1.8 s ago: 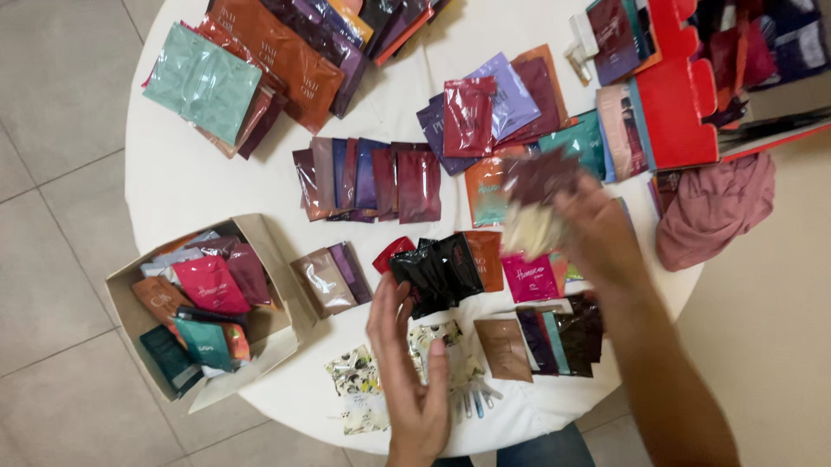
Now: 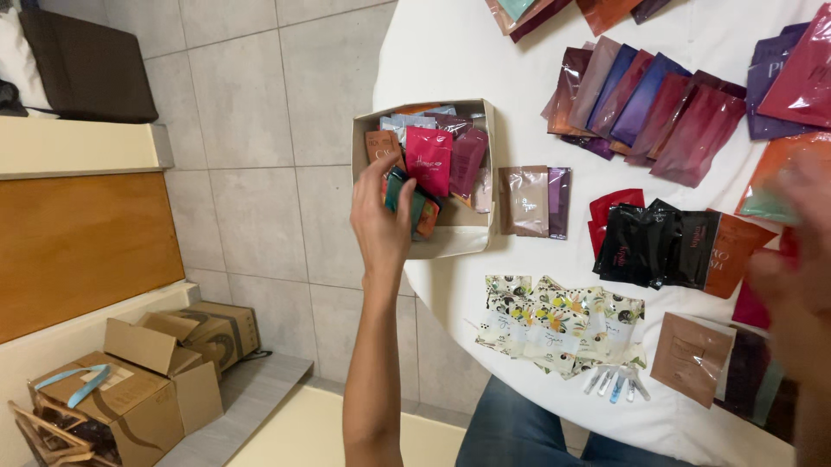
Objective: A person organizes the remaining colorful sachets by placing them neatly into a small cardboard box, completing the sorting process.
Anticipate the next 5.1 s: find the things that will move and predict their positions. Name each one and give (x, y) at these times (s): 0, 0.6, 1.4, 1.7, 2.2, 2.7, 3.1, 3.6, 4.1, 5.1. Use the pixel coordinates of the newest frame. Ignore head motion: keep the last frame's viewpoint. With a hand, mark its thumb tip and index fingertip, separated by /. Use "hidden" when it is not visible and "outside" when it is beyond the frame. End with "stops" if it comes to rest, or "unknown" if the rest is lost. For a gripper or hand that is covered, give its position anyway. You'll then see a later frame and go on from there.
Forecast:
bright pink Humor sachet: (427, 158) (527, 238) (790, 280) stops
teal Kaiak sachet: (408, 201) (420, 199) (420, 199) (420, 199) (416, 213) (609, 314) (689, 346) outside outside outside
orange multicolored Humor sachet: (427, 218) (427, 218) (427, 218) (427, 218) (428, 223) (600, 267) (585, 342) (660, 307) (681, 304) (738, 357)
dark blue-green Kaiak sachet: (434, 184) (434, 184) (434, 184) (434, 184) (505, 211) (612, 252) (593, 332) (625, 303) (655, 276) (582, 289)
left hand: (408, 179)/(397, 157) (507, 251)/(540, 241) (595, 340)/(589, 316) (418, 240)/(407, 224) (412, 190)/(412, 202) (610, 303)/(591, 286) (643, 365)/(637, 325) (678, 320)/(671, 299) (671, 316)/(652, 283) (573, 325)/(576, 307)
right hand: (770, 262)/(780, 182) (577, 332)/(611, 250) (817, 270)/outside (814, 290)/(809, 285) (696, 325)/(734, 311) (595, 339)/(645, 279) (695, 362)/(696, 344) outside (685, 320)/(709, 296) (764, 369)/(790, 333)

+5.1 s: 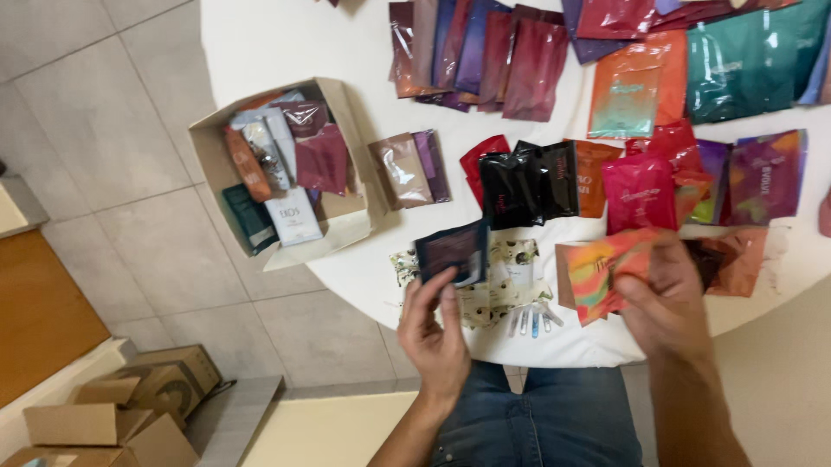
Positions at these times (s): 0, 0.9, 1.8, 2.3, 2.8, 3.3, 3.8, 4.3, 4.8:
orange multicolored Humor sachet: (610, 272) (680, 297) (503, 313) (460, 304) (441, 299) (446, 299) (424, 318) (462, 313) (445, 307)
dark blue-green Kaiak sachet: (453, 254) (500, 232) (558, 246) (740, 307) outside (772, 43) hidden hidden hidden
left hand: (451, 292)/(450, 273) (531, 319)/(498, 253) (507, 315)/(516, 257) (447, 298)/(485, 278) (432, 297)/(453, 271) (442, 303)/(435, 294) (415, 317)/(433, 295) (462, 324)/(467, 316) (450, 312)/(447, 300)
right hand: (622, 281)/(637, 242) (721, 289)/(689, 284) (593, 318)/(594, 301) (755, 304)/(701, 298) outside (774, 94)/(771, 57) (574, 326)/(575, 322) (538, 326)/(556, 318) (565, 334)/(577, 332)

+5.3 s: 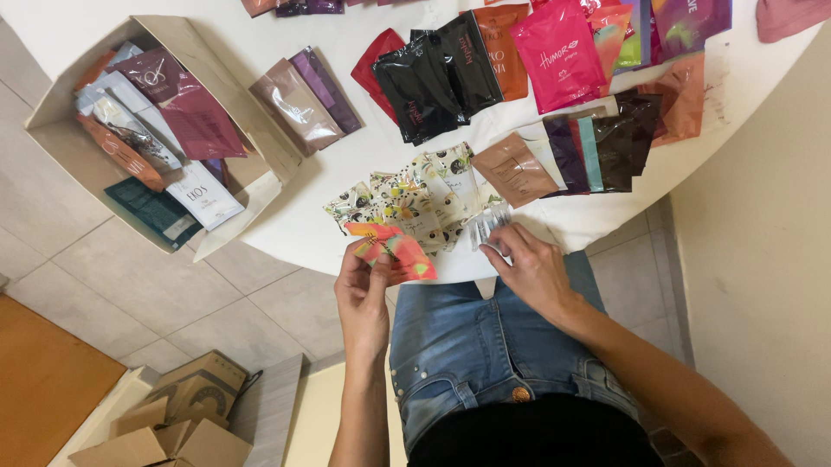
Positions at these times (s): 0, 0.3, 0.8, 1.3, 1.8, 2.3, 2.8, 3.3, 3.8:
orange multicolored Humor sachet: (392, 252) (394, 252) (394, 251) (496, 368) (515, 352) (507, 257) (515, 256) (508, 267) (533, 237)
small clear perfume vial: (496, 226) (497, 231) (491, 227) (553, 277) (529, 281) (530, 210) (535, 256) (562, 264) hidden
left hand: (386, 255)/(387, 245) (387, 257)/(388, 245) (387, 254)/(390, 247) (475, 327)/(510, 313) (493, 311)/(491, 299) (490, 245)/(463, 243) (503, 281)/(481, 252) (525, 290)/(509, 255) (526, 248)/(526, 241)
right hand: (485, 248)/(489, 244) (488, 241)/(493, 236) (480, 242)/(491, 236) (520, 295)/(515, 282) (547, 283)/(544, 262) (542, 218)/(553, 199) (547, 264)/(549, 235) (559, 282)/(578, 244) (506, 269)/(550, 241)

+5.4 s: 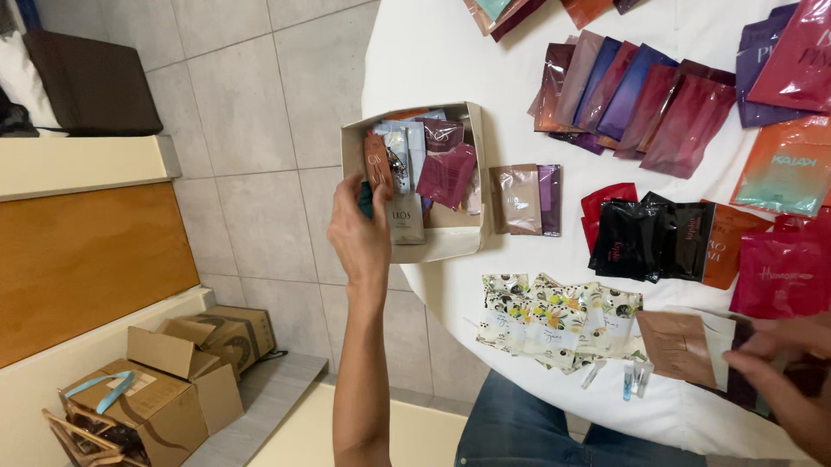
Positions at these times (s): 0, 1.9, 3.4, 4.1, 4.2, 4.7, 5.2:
maroon and cream Ekos sachet: (443, 135) (443, 135) (433, 167) outside outside hidden hidden
pale blue floral sachet: (396, 162) (396, 162) (396, 162) (396, 162) (396, 162) (396, 162) (406, 139)
left hand: (380, 188)/(362, 177) (425, 189)/(404, 178) (432, 180)/(416, 178) (525, 317)/(518, 292) (501, 317)/(493, 292) (403, 163)/(370, 155) (424, 160)/(392, 143)
right hand: (736, 358)/(763, 323) (772, 201)/(805, 174) (552, 248)/(552, 227) outside outside (719, 246)/(758, 220) (682, 284)/(705, 256)

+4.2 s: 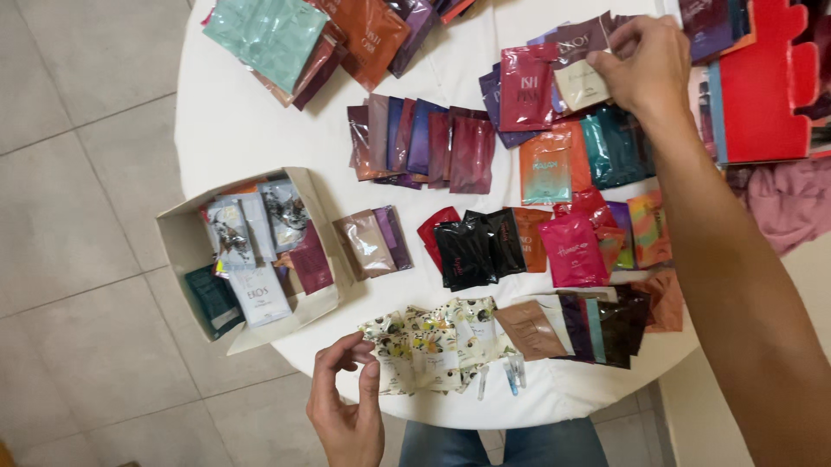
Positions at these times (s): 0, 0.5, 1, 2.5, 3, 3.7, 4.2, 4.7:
maroon and cream Ekos sachet: (583, 64) hidden hidden (594, 81) stops
pale blue floral sachet: (232, 236) (232, 236) (245, 212) (419, 253) (453, 230) (459, 232) (496, 184) (480, 185)
pale blue floral sachet: (286, 213) (286, 213) (286, 213) (385, 230) (419, 240) (425, 227) (430, 218) (437, 206)
white Ekos sachet: (260, 294) (260, 294) (260, 294) (260, 294) (266, 278) (243, 279) (481, 248) (494, 242)
pale lilac Ekos sachet: hidden hidden hidden (355, 234) (393, 241) (400, 234) (444, 215) (430, 225)
left hand: (371, 359)/(359, 337) (242, 236)/(202, 237) (270, 227)/(230, 219) (411, 272)/(387, 257) (270, 289)/(239, 279) (284, 278)/(197, 268) (498, 276)/(385, 202) (483, 246)/(493, 210)
right hand: (589, 51)/(612, 47) (524, 238)/(539, 212) (504, 277)/(511, 250) (467, 217)/(400, 230) (445, 248)/(430, 222) (466, 248)/(447, 220) (494, 220)/(481, 192) (528, 213)/(535, 172)

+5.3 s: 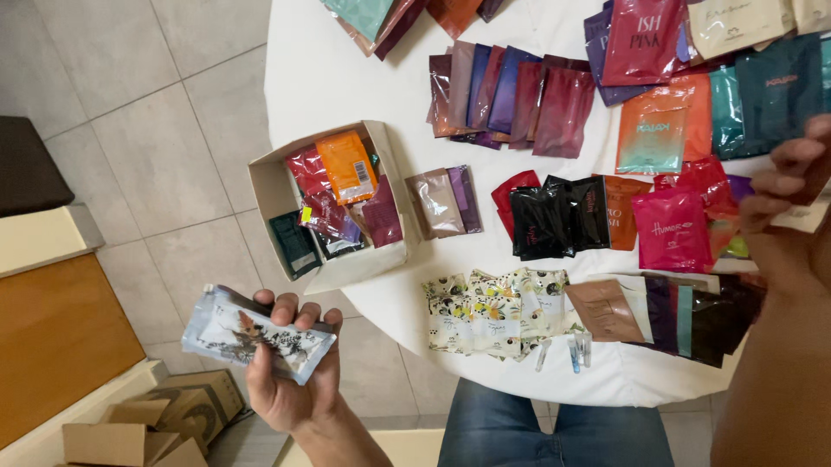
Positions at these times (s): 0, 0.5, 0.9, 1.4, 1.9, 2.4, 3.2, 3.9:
pale blue floral sachet: (260, 335) (303, 318) (289, 262) (336, 307) (407, 267) (454, 247) (709, 202) (472, 264)
pale blue floral sachet: hidden hidden hidden hidden (373, 263) (418, 252) (509, 220) (437, 271)
white Ekos sachet: (808, 201) (415, 288) (386, 219) (380, 239) stops
pale lilac Ekos sachet: hidden hidden hidden hidden (351, 278) (363, 246) stops
small open cardboard box: (332, 208) (324, 209) (308, 154) (315, 141) stops
left hand: (262, 350)/(262, 301) (304, 315)/(289, 300) (285, 258)/(278, 250) (341, 303)/(342, 290) (366, 272)/(380, 266) (380, 247)/(339, 239) (487, 237)/(485, 266) (467, 283)/(443, 270)
right hand: outside/(823, 128) (423, 304)/(392, 257) (404, 230)/(383, 218) (395, 252)/(393, 216) (404, 252)/(406, 244) (454, 238)/(457, 226) (748, 170)/(706, 181) (467, 275)/(475, 250)

